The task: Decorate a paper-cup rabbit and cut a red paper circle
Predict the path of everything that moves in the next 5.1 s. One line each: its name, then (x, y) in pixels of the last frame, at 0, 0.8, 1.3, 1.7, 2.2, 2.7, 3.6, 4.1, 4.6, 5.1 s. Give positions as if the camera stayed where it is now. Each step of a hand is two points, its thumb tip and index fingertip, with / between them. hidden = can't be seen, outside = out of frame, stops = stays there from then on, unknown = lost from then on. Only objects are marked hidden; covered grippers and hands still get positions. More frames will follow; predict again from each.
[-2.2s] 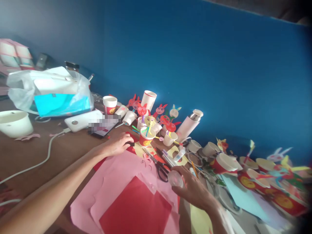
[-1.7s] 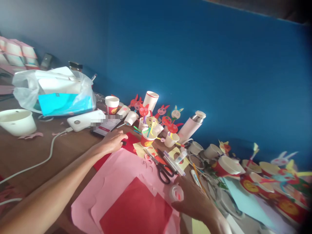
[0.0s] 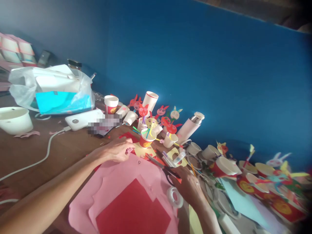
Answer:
clear tape roll: (175, 198) (175, 198) (175, 198) (175, 198) (175, 198) (175, 198) (175, 198) (174, 196) (149, 153) (138, 150)
left hand: (127, 152)/(132, 154) (139, 159)/(140, 161) (141, 155)/(144, 156) (142, 157)/(145, 157) (145, 154)/(146, 155) (137, 139)/(136, 141) unknown
right hand: (173, 176)/(171, 172) (167, 174)/(166, 170) (166, 164)/(162, 164) (148, 155)/(145, 158) (149, 153)/(148, 157) (164, 148)/(161, 149) (174, 174)/(171, 176) (179, 207)/(171, 184) (153, 162)/(155, 145) (137, 162)/(145, 146)

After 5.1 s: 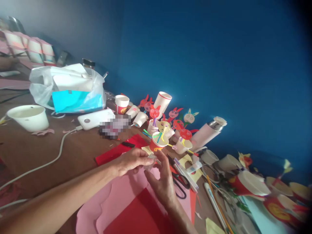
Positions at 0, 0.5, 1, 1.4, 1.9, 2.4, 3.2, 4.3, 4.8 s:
clear tape roll: (152, 160) (160, 160) (157, 158) (158, 159) (159, 157) (159, 159) (157, 160) (157, 166) (158, 165)
left hand: (155, 159)/(152, 167) (155, 164)/(158, 164) (156, 165)/(155, 163) (154, 156)/(153, 161) (155, 153)/(155, 161) (156, 159)/(156, 164) (154, 155)/(153, 160) (156, 165)/(150, 170) (149, 167)/(154, 169)
right hand: (148, 170)/(157, 152) (159, 160)/(157, 158) (159, 159)/(155, 159) (159, 160)/(156, 160) (162, 161)/(161, 155) (164, 163)/(161, 164) (160, 166)/(159, 162) (158, 167)/(159, 165) (168, 159)/(161, 163)

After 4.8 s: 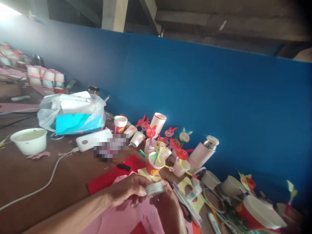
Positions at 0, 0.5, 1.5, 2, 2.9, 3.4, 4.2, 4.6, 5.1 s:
clear tape roll: (155, 189) (150, 187) (150, 190) (146, 193) (152, 192) (157, 188) (150, 190) stops
left hand: (145, 192)/(152, 195) (149, 186)/(151, 191) (144, 193)/(148, 200) (147, 192)/(148, 202) (144, 191)/(154, 199) (152, 183)/(153, 192) (149, 183)/(151, 189) (151, 177)/(152, 188) (153, 177)/(149, 199)
right hand: (165, 183)/(159, 187) (157, 189)/(155, 182) (153, 196)/(154, 188) (149, 196)/(147, 198) (156, 192)/(156, 187) (156, 192)/(156, 189) (158, 198)/(152, 194) (157, 196)/(154, 191) (155, 195)/(152, 190)

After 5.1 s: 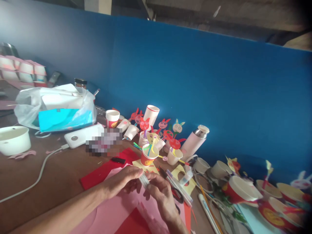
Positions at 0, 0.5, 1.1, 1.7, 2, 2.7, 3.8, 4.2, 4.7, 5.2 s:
clear tape roll: (144, 180) (144, 181) (144, 182) (144, 180) (144, 180) (138, 165) (143, 170) (141, 167) (142, 170) (144, 173)
left hand: (143, 168)/(141, 189) (145, 169)/(142, 188) (144, 170)/(143, 187) (146, 170)/(142, 185) (144, 168)/(142, 186) (139, 162)/(141, 163) (146, 174)/(145, 168) (143, 166)/(144, 163) (146, 175)/(144, 164) (140, 164)/(144, 171)
right hand: (146, 185)/(143, 181) (147, 186)/(147, 181) (149, 187)/(147, 185) (146, 185)/(148, 181) (145, 187)/(147, 180) (152, 175)/(149, 177) (152, 177)/(151, 184) (154, 173)/(148, 179) (152, 174)/(148, 179) (154, 180)/(154, 187)

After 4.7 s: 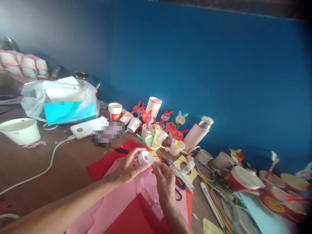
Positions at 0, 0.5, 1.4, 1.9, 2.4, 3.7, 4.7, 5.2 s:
clear tape roll: (145, 159) (147, 161) (147, 161) (147, 161) (145, 161) (146, 145) (141, 142) (142, 144)
black-handled scissors: (178, 187) (178, 187) (178, 187) (178, 187) (178, 187) (178, 187) (168, 188) (172, 184)
left hand: (149, 163)/(147, 153) (143, 153)/(147, 160) (140, 147)/(138, 155) (148, 165)/(148, 166) (152, 165)/(145, 167) (146, 154)/(145, 160) (138, 148)/(138, 159) (137, 152)/(131, 164)
right hand: (155, 163)/(151, 167) (157, 168)/(157, 174) (159, 165)/(159, 168) (155, 163)/(156, 168) (156, 164)/(159, 175) (141, 169)/(137, 169) (182, 198)/(170, 187) (210, 217)/(175, 184)

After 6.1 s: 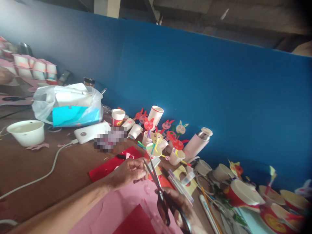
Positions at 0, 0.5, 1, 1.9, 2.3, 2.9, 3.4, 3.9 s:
clear tape roll: (154, 164) (153, 166) (149, 177) (137, 185) stops
black-handled scissors: (161, 192) (162, 191) (170, 200) (178, 211) (176, 213) stops
left hand: (146, 173)/(140, 180) (145, 174)/(138, 180) (145, 174)/(145, 179) (145, 174)/(143, 180) (147, 174)/(144, 181) (148, 179)/(148, 183) (150, 175)/(151, 177) (149, 172)/(148, 177)
right hand: (177, 218)/(156, 198) (171, 210)/(159, 201) unknown

